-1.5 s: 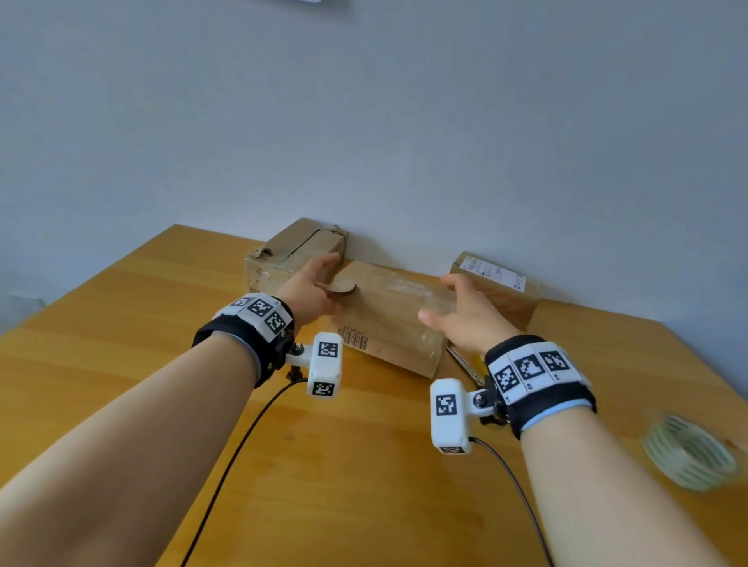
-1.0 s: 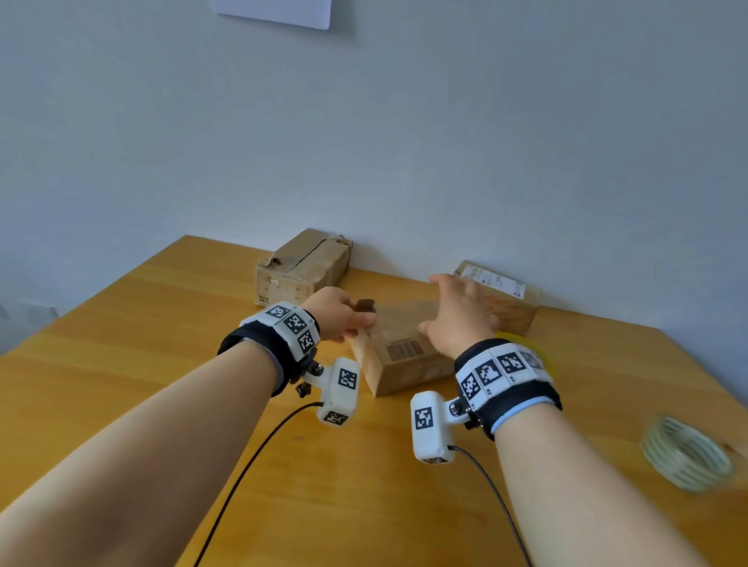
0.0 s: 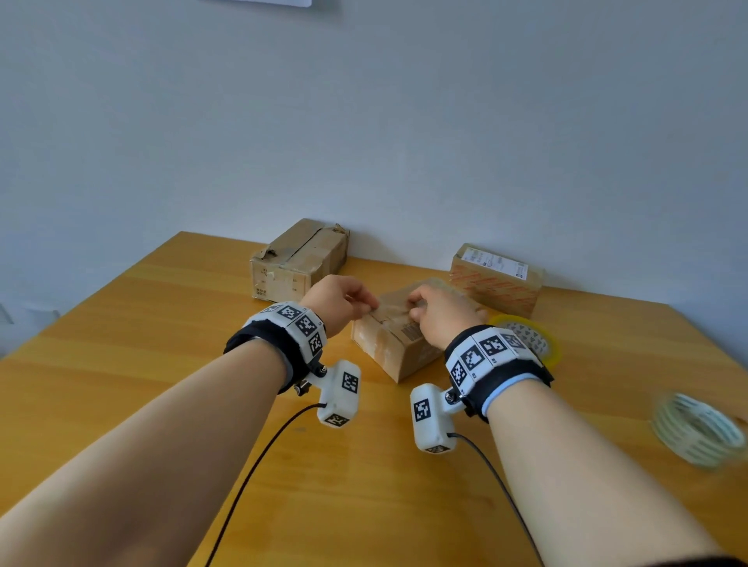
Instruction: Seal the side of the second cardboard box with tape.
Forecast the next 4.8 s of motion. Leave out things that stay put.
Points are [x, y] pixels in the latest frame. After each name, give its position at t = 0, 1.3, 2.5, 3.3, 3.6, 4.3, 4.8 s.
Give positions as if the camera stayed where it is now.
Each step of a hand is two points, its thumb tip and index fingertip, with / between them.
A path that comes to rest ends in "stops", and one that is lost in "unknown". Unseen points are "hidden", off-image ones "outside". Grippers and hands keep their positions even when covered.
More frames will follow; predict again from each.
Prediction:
yellow tape roll: [525, 343] [519, 335] [493, 263] [485, 235] [482, 235] [492, 258] [482, 264]
left hand: [367, 310]/[377, 308] [405, 300]/[409, 291] [455, 269]/[458, 256] [428, 243]/[434, 248] [419, 253]/[418, 257] [416, 279]/[418, 271] [407, 280]/[407, 278]
right hand: [414, 307]/[408, 300] [501, 319]/[508, 329] [492, 278]/[486, 261] [461, 270]/[466, 252] [469, 255]/[507, 222] [483, 273]/[508, 247] [475, 274]/[495, 251]

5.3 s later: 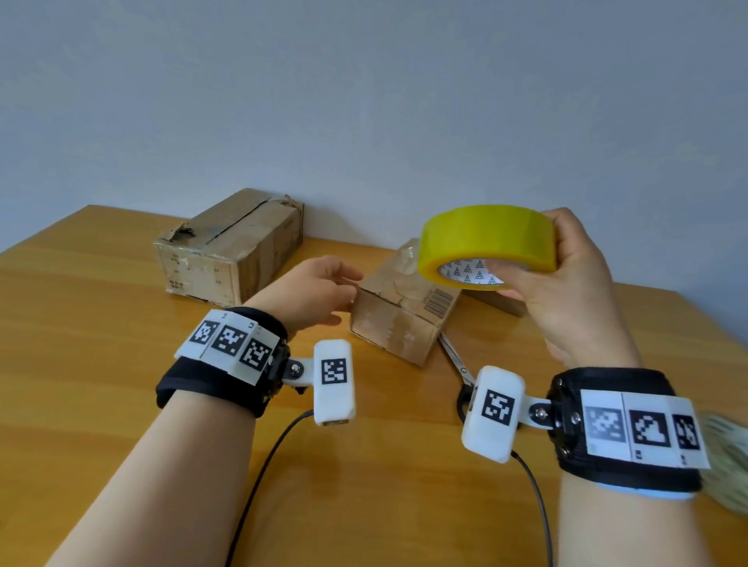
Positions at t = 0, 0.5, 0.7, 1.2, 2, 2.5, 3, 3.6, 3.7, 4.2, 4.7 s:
yellow tape roll: [486, 247] [464, 247] [464, 251] [468, 246] [470, 247] [457, 257] [481, 263] [499, 281] stops
left hand: [354, 290]/[364, 278] [375, 255]/[380, 263] [361, 256]/[364, 261] [355, 244]/[362, 253] [363, 244]/[364, 249] [358, 253]/[360, 252] [362, 267]/[359, 251] [361, 280]/[340, 263] [359, 280]/[339, 263] [365, 285]/[347, 272] [369, 299]/[365, 285]
right hand: [480, 259]/[512, 232] [454, 259]/[486, 228] [454, 262]/[487, 230] [462, 257]/[492, 225] [473, 259]/[495, 227] [459, 284]/[483, 241] [499, 271]/[512, 221] [515, 280]/[516, 228] [515, 281]/[515, 230] [517, 284]/[518, 233] [512, 285]/[518, 239]

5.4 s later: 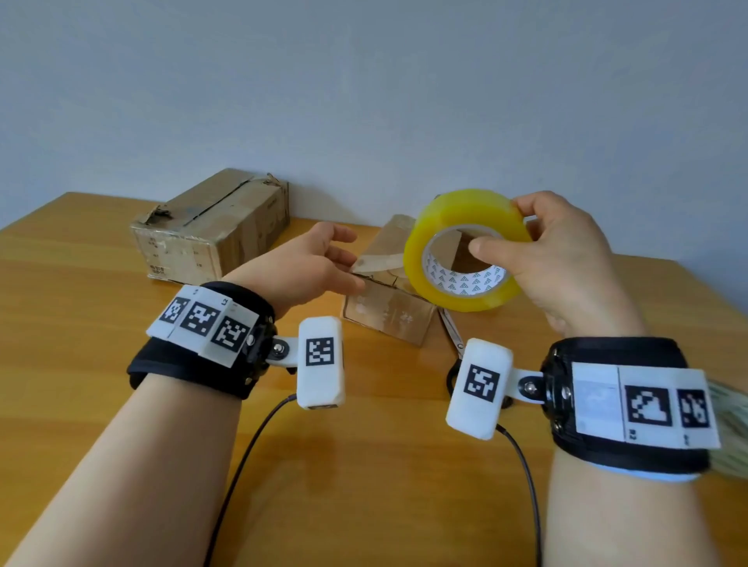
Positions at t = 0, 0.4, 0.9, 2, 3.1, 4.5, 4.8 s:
small cardboard box with barcode: [395, 283] [390, 279] [393, 284] [388, 286] [387, 286] [370, 278] [368, 278]
yellow tape roll: [467, 250] [434, 242] [431, 243] [430, 242] [430, 240] [404, 226] [414, 226]
left hand: [365, 290]/[359, 239] [390, 312]/[357, 231] [409, 299]/[368, 239] [375, 307]/[376, 235] [373, 300]/[388, 238] [352, 276]/[364, 284] [368, 263]/[364, 263]
right hand: [468, 239]/[497, 204] [425, 230]/[456, 220] [426, 232]/[451, 216] [427, 229]/[449, 209] [421, 244]/[437, 221] [452, 242]/[473, 203] [434, 252]/[448, 236]

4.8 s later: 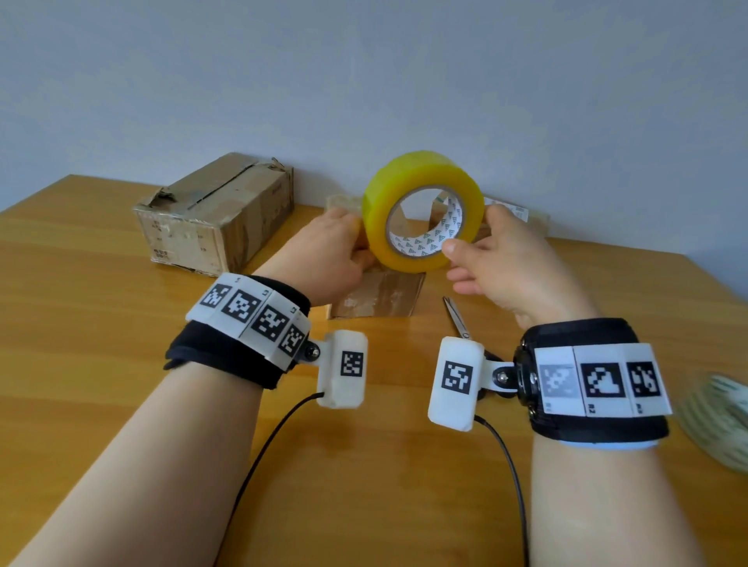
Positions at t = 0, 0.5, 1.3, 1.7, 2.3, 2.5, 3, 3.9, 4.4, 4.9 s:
small cardboard box with barcode: [374, 264] [367, 267] [362, 269] [359, 269] [340, 262] stops
yellow tape roll: [422, 212] [419, 209] [417, 211] [420, 212] [409, 210] [409, 210] [412, 203] [401, 186] [396, 181] [396, 183]
black-handled scissors: [466, 337] [466, 337] [466, 337] [466, 337] [466, 352] [476, 343] [486, 296] [467, 286] [448, 273] [452, 272]
left hand: [374, 249]/[370, 250] [380, 248]/[362, 234] [357, 244]/[381, 236] [357, 269]/[402, 233] [371, 262]/[391, 248] [378, 265]/[394, 230] [383, 249]/[397, 218] [376, 240]/[389, 206] [375, 239]/[384, 203] [381, 238]/[389, 201]
right hand: [441, 239]/[456, 223] [448, 235]/[464, 205] [450, 253]/[453, 216] [493, 305]/[481, 308] [460, 371]/[483, 353] [484, 364]/[489, 354] [493, 356]/[490, 299] [463, 330]/[471, 289] [449, 311]/[450, 270] [458, 307]/[458, 269]

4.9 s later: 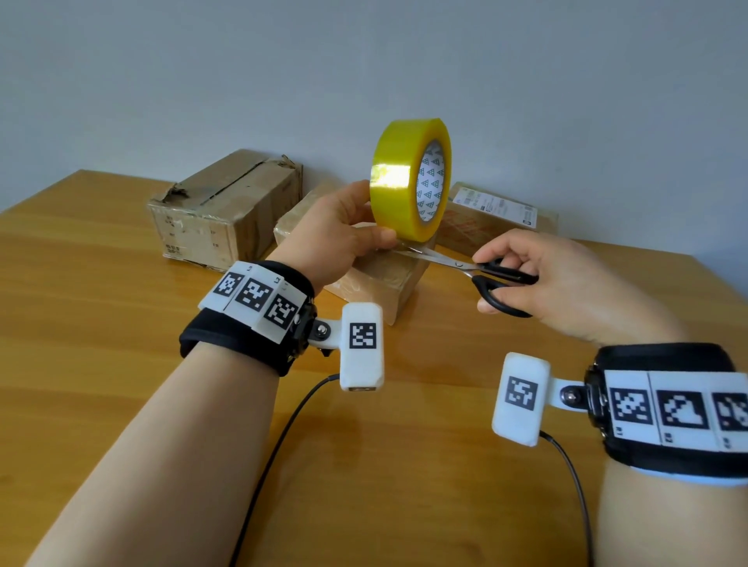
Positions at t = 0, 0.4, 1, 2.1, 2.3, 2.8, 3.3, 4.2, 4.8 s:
small cardboard box with barcode: [353, 254] [353, 254] [353, 254] [353, 254] [353, 254] [353, 254] [375, 257] [384, 259] [386, 248]
yellow tape roll: [410, 180] [412, 181] [414, 178] [409, 172] [408, 173] [408, 174] [405, 163] [389, 159] [404, 155]
black-handled scissors: [470, 269] [472, 273] [474, 275] [504, 276] [493, 300] [485, 322] stops
left hand: [394, 235]/[403, 199] [393, 231]/[405, 198] [393, 234]/[403, 198] [396, 230]/[401, 194] [397, 231]/[401, 193] [396, 230]/[401, 196] [394, 225]/[401, 191] [389, 212]/[392, 181] [396, 199]/[401, 182]
right hand: [471, 304]/[471, 266] [471, 307]/[471, 269] [469, 308]/[467, 272] [497, 297]/[502, 278] [506, 312]/[492, 301] [444, 263]/[409, 230] [434, 282]/[401, 241] [442, 301]/[401, 230] [463, 235]/[476, 154]

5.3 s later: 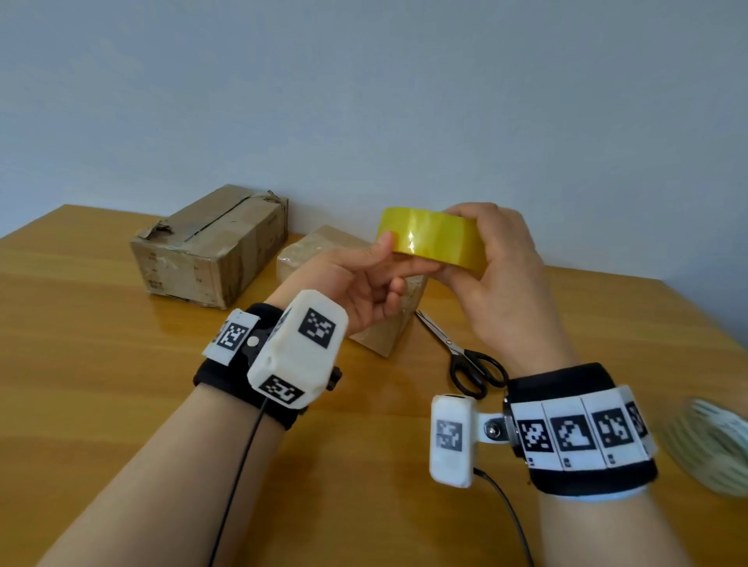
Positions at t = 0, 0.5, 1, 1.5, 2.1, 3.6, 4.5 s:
small cardboard box with barcode: [354, 286] [354, 286] [354, 286] [354, 286] [354, 286] [354, 286] [370, 289]
yellow tape roll: [432, 240] [462, 262] [426, 236] [422, 235] [443, 223] [455, 313] [482, 333]
left hand: [393, 233]/[419, 253] [396, 222]/[399, 215] [426, 260]/[414, 175] [432, 239]/[410, 180] [409, 218]/[398, 205] [404, 229]/[406, 228] [399, 325]/[401, 271]
right hand: [431, 264]/[446, 209] [469, 240]/[477, 185] [453, 224]/[449, 237] [416, 275]/[423, 249] [427, 269]/[439, 245] [435, 269]/[434, 258] [458, 278]/[453, 270]

